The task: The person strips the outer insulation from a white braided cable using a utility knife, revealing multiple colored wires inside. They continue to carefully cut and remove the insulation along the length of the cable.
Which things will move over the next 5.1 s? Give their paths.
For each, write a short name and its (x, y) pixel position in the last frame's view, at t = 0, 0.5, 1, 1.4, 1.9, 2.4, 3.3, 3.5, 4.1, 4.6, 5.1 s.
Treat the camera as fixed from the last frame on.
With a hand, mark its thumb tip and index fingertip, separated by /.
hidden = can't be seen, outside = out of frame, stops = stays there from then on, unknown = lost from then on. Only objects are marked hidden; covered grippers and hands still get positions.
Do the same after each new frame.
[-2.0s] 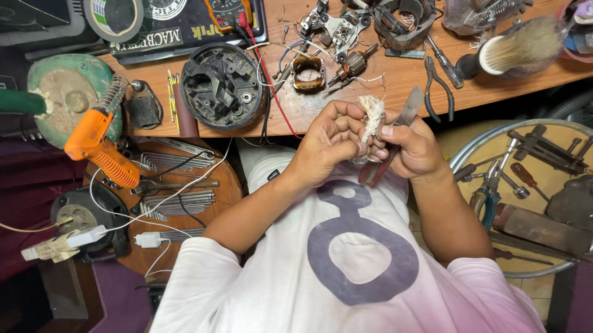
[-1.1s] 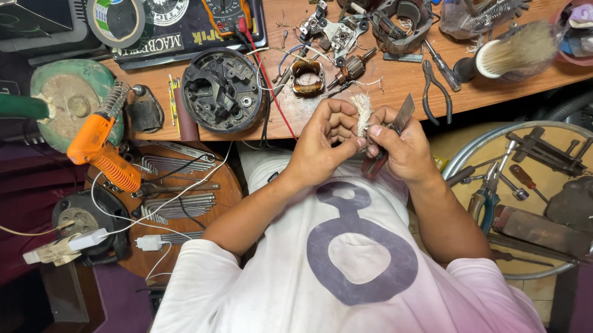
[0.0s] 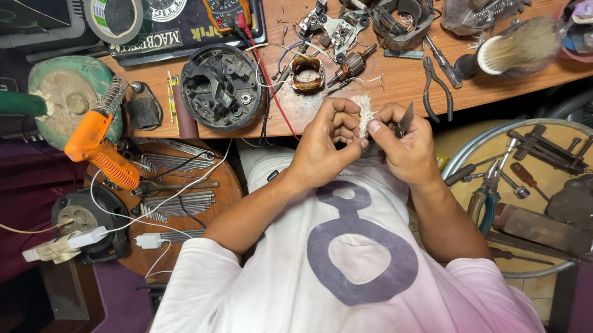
white braided cable with frayed end: (364, 120) (359, 118) (356, 109) (357, 113) (397, 105) (364, 138) (343, 154) (341, 154) (343, 155) (359, 149) (355, 153)
red-handled utility knife: (399, 131) (397, 139) (390, 138) (398, 134) (417, 140) (388, 168) (372, 168) (374, 168) (383, 169) (388, 162) (382, 169)
left hand: (364, 140)/(356, 110) (358, 134)/(351, 105) (351, 117)/(344, 103) (337, 121)/(344, 103) outside unknown
right hand: (372, 124)/(375, 129) (391, 139)/(384, 143) (360, 133)/(367, 122) (378, 122)/(379, 118) (398, 122)/(409, 108) (372, 155)/(380, 142) (343, 174)/(344, 166) (345, 172)/(347, 165) (358, 159)/(354, 160) (366, 150)/(366, 150) (355, 162)/(359, 163)

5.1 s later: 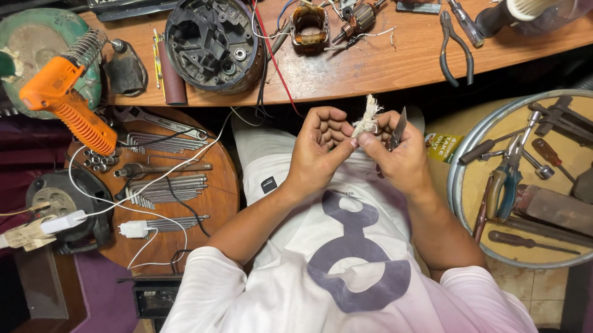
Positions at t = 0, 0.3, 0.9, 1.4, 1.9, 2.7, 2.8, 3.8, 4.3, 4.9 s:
white braided cable with frayed end: (366, 124) (374, 122) (357, 145) (350, 141) (356, 138) (343, 120) (343, 120) (341, 134) (343, 148) (332, 151)
red-handled utility knife: (394, 141) (395, 136) (385, 154) (381, 152) (381, 152) (368, 136) (366, 135) (369, 146) (371, 161) (361, 160)
left hand: (356, 139)/(342, 115) (368, 147)/(359, 125) (355, 169)/(354, 171) (355, 172)/(349, 171) (309, 145)/(322, 139) (246, 121)/(245, 126) (245, 122)/(245, 126) (332, 140)/(336, 135) (335, 152)/(338, 150) (316, 145)/(317, 144)
right hand: (365, 133)/(369, 135) (372, 125)/(373, 130) (359, 147)/(359, 154) (355, 145)/(354, 150) (350, 146)/(355, 149) (340, 132)/(342, 132) (338, 131)/(340, 131) (341, 143)/(340, 146) (348, 152)/(349, 155) (335, 160)/(340, 160)

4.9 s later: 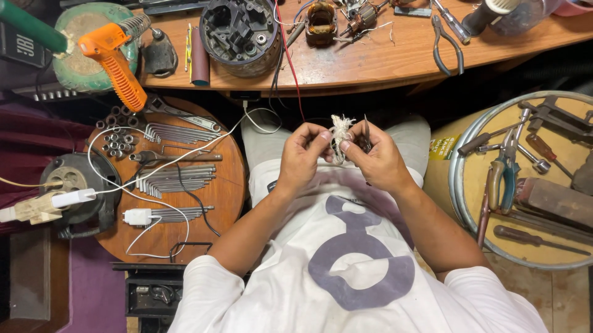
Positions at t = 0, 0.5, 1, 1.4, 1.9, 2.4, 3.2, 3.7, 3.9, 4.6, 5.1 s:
white braided cable with frayed end: (340, 136) (340, 122) (338, 108) (335, 114) (331, 114) (331, 114) (335, 116) (331, 119) (330, 118) (352, 91) (363, 90)
red-handled utility knife: (366, 142) (364, 135) (363, 123) (358, 115) (354, 113) (355, 114) (359, 117) (355, 120) (355, 118) (389, 97) (402, 91)
black smartphone: (245, 95) (245, 95) hidden hidden hidden (260, 126) hidden hidden hidden hidden hidden
left hand: (325, 132)/(326, 133) (309, 124)/(313, 111) (335, 107)/(333, 102) (270, 119)/(262, 114) (259, 129)/(262, 130) (262, 149)/(267, 147) (263, 129)/(268, 133) (266, 126)/(267, 131) (270, 127)/(268, 134) (357, 109)/(354, 91) (359, 103)/(360, 100)
right hand: (343, 143)/(347, 143) (341, 129)/(344, 128) (338, 125)/(343, 104) (336, 119)/(334, 107) (333, 118)/(330, 106) (333, 118)/(329, 107) (337, 118)/(333, 106) (333, 123)/(329, 112) (333, 121)/(331, 108) (361, 91)/(363, 88) (391, 72)/(390, 74)

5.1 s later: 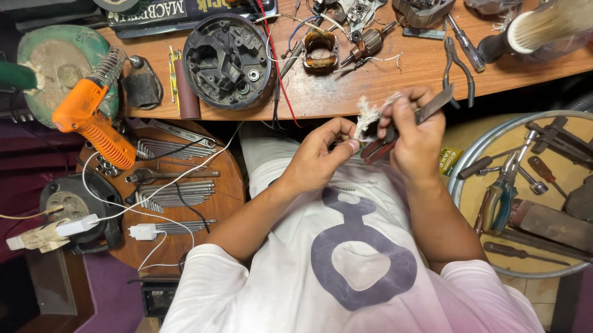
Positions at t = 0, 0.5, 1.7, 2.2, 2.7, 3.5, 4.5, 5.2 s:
white braided cable with frayed end: (364, 122) (354, 113) (352, 119) (356, 117) (354, 117) (364, 119) stops
red-handled utility knife: (408, 125) (372, 134) (366, 139) (364, 147) (370, 139) (374, 149) (380, 156) (372, 140)
left hand: (359, 141)/(360, 136) (353, 143)/(354, 118) (352, 137)/(347, 110) (356, 139)/(354, 116) (356, 141)/(351, 111) (362, 148)/(362, 128) stops
right hand: (397, 102)/(396, 101) (377, 144)/(372, 126) (371, 148)/(363, 122) (373, 137)/(364, 125) (375, 148)/(367, 122) (377, 138)/(368, 129) (380, 138)/(368, 132) (376, 137)/(370, 124)

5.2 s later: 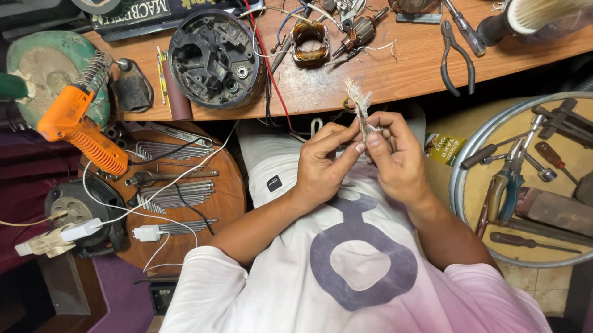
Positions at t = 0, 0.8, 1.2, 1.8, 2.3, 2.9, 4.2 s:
red-handled utility knife: (370, 137) (369, 134) (373, 143) (373, 143) (371, 134) (381, 142) (381, 136)
left hand: (361, 145)/(360, 123) (362, 151)/(363, 136) (360, 149)/(360, 125) (360, 151)/(363, 132) (360, 146)/(359, 128) (361, 146)/(360, 122) (359, 142)/(357, 117)
right hand: (373, 133)/(367, 120) (373, 139)/(371, 121) (376, 143)/(370, 121) (379, 137)/(371, 125) (374, 138)/(370, 118) (387, 136)/(373, 118) (384, 131)/(378, 112)

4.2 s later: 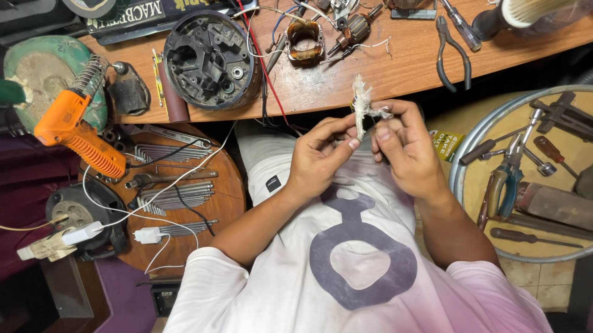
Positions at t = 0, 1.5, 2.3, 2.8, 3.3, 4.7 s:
white braided cable with frayed end: (360, 110) (363, 112) (363, 111) (363, 113) (359, 117) (380, 108)
red-handled utility knife: (379, 134) (375, 143) (366, 134) (368, 136) (381, 157) (404, 124)
left hand: (357, 140)/(355, 115) (356, 140)/(358, 117) (360, 148)/(361, 128) (360, 149)/(360, 132) (356, 151)/(354, 125) (367, 130)/(376, 119)
right hand: (383, 129)/(377, 110) (378, 138)/(369, 122) (369, 136)/(364, 126) (368, 141)/(368, 122) (384, 130)/(366, 122) (389, 109)/(386, 109)

